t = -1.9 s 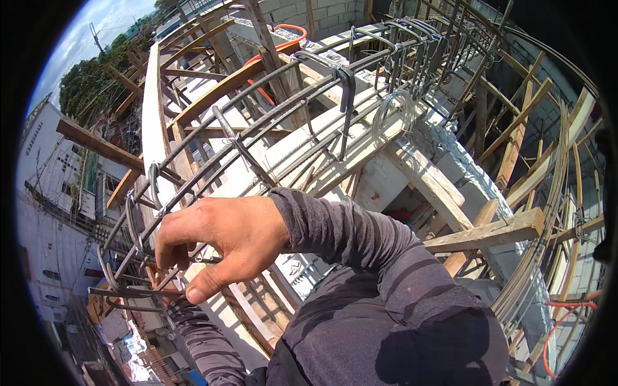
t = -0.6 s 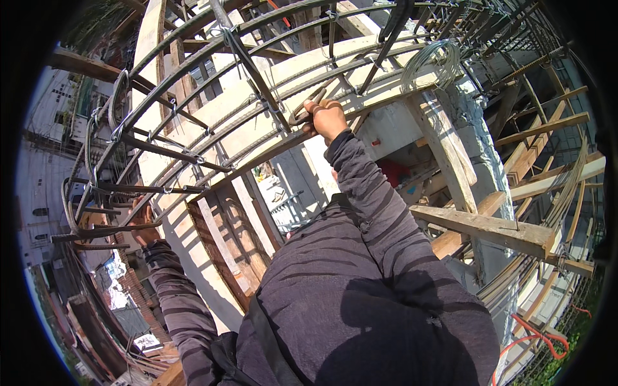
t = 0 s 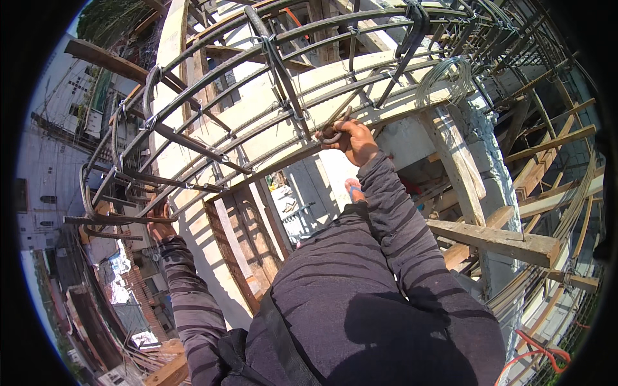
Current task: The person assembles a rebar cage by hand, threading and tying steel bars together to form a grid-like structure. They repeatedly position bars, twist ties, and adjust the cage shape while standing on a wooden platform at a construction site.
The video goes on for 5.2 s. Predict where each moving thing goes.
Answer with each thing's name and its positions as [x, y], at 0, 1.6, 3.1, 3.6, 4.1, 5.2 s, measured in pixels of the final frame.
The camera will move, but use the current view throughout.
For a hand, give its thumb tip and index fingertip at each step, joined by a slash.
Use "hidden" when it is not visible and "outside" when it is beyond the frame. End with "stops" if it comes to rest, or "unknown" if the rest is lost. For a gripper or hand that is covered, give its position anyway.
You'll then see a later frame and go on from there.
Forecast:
steel rebar hook tool with loop handle: [339, 114] [194, 197] [223, 224] [184, 246] [156, 237] [183, 234]
left hand: [148, 209]/[155, 197] [190, 220]/[173, 216] [88, 164]/[84, 174] [92, 156]/[89, 167] [95, 151]/[93, 161] [104, 133]/[102, 143]
right hand: [339, 122]/[330, 123] [235, 201]/[229, 189] [278, 248]/[280, 235] [220, 274]/[226, 256] [166, 256]/[165, 258] [228, 253]/[227, 239]

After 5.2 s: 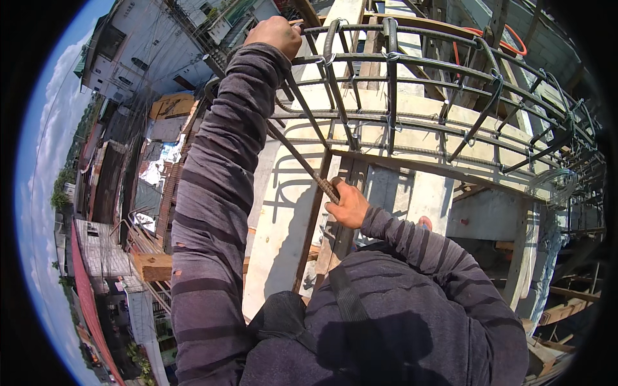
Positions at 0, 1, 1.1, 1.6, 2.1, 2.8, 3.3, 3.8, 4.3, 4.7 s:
steel rebar hook tool with loop handle: [301, 160] [478, 217] [480, 210] [488, 173] [490, 173] [492, 184] stops
piece of thin tie wire: hidden hidden hidden hidden hidden hidden [584, 177] [528, 189] [397, 209] [390, 242]
left hand: [297, 28]/[282, 35] [265, 29]/[264, 42] [266, 31]/[264, 42] [277, 35]/[272, 39] [287, 30]/[280, 34] [259, 35]/[263, 38] [261, 32]/[260, 30] [402, 157]/[389, 59] [394, 229]/[384, 213] [387, 241]/[374, 226]
right hand: [326, 203]/[332, 191] [458, 259]/[468, 258] [465, 250]/[476, 249] [484, 201]/[501, 196] [489, 196]/[503, 192] [577, 188]/[580, 182] [594, 189]/[595, 187] unknown

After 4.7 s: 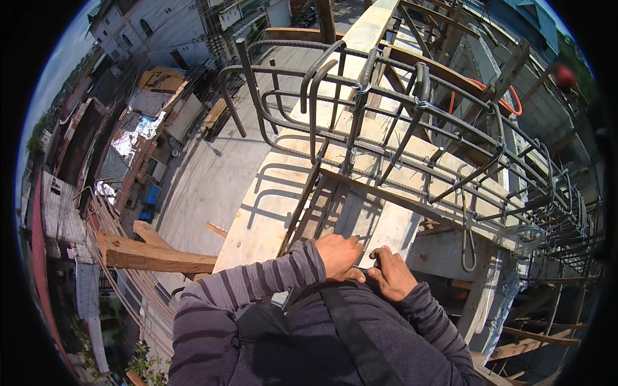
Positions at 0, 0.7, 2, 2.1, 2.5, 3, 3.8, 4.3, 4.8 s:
steel rebar hook tool with loop handle: [466, 228] [466, 228] [466, 228] [466, 228] [466, 228] [466, 228] [466, 227] [437, 266] [368, 196]
piece of thin tie wire: [365, 268] [353, 257] [367, 254] [369, 252] [369, 243] [362, 225] [305, 192] [300, 178] [278, 135]
left hand: [363, 267]/[352, 251] [350, 273]/[350, 250] [358, 270]/[355, 259] [361, 262]/[358, 253] [358, 250]/[350, 248] [349, 240]/[345, 257] [299, 208]/[300, 217] [302, 194]/[308, 201] [276, 152]/[284, 161]
right hand: [373, 268]/[377, 256] [358, 268]/[362, 256] [370, 250]/[375, 264] [378, 243]/[382, 261] [390, 228]/[388, 249] [381, 217]/[380, 221] [470, 260]/[478, 250] [417, 306]/[425, 300] [387, 258]/[394, 249]

